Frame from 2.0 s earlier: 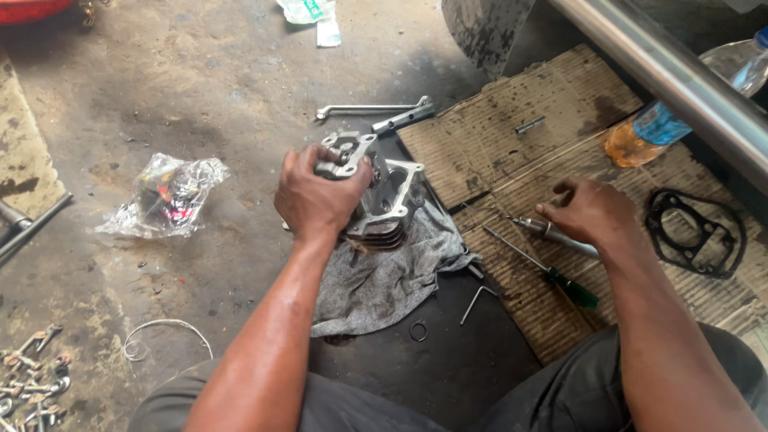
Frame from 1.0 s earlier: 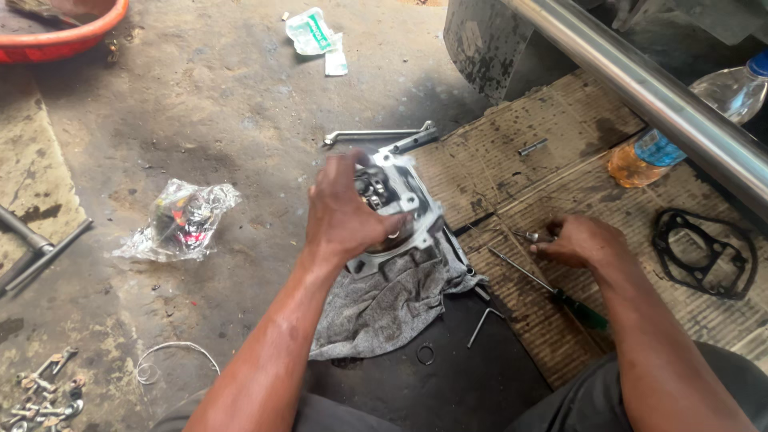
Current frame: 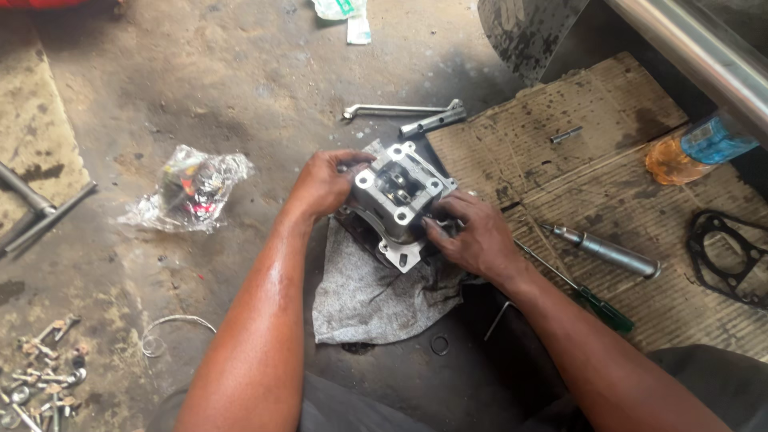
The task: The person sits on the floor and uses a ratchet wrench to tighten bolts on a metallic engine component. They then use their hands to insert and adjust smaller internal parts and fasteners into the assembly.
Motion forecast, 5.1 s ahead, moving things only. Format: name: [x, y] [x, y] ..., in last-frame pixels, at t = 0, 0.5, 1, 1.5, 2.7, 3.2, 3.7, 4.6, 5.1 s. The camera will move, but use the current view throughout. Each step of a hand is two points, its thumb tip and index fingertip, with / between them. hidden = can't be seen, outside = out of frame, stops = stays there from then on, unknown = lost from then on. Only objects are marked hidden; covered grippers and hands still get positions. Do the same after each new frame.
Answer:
left hand: [368, 170]/[374, 162] [373, 169]/[375, 163] [370, 165]/[370, 157] [416, 237]/[409, 151] [412, 237]/[403, 147] [419, 224]/[430, 182] [408, 241]/[406, 143] stops

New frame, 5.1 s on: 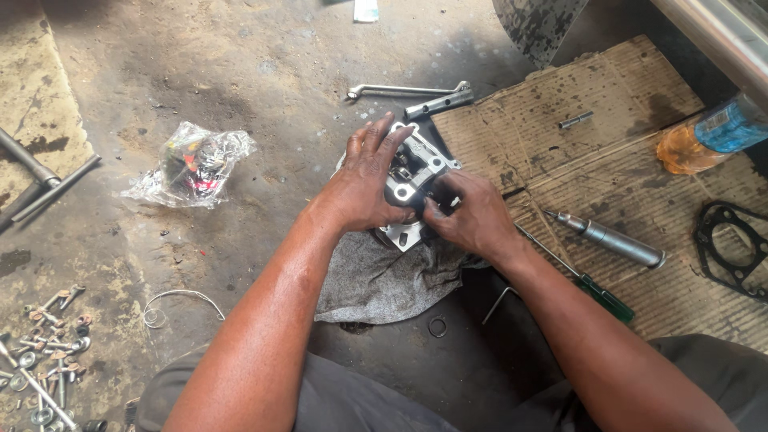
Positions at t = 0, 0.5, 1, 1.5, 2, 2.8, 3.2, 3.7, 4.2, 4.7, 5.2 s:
left hand: [408, 225]/[408, 128] [408, 224]/[409, 128] [411, 214]/[424, 195] [426, 203]/[425, 200] [433, 193]/[424, 199] [415, 210]/[430, 199] [416, 207]/[427, 207] [407, 199]/[416, 148] [406, 211]/[380, 126] stops

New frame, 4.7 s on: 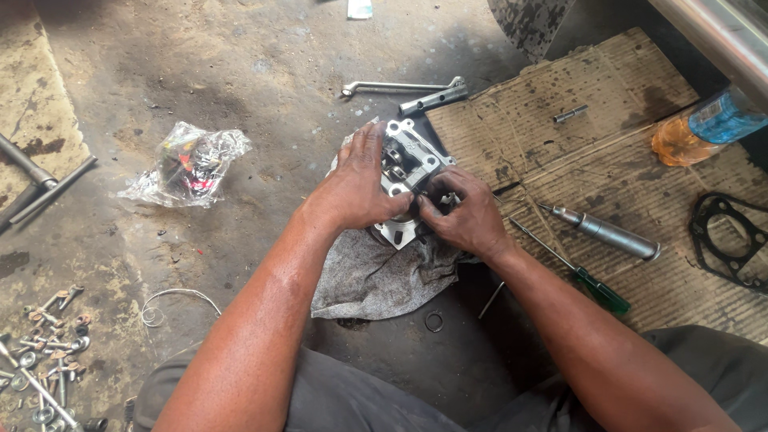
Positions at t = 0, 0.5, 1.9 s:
left hand: [407, 204]/[375, 122] [406, 205]/[376, 121] [405, 208]/[416, 147]
right hand: [422, 201]/[432, 192] [423, 201]/[431, 195] [437, 198]/[424, 188]

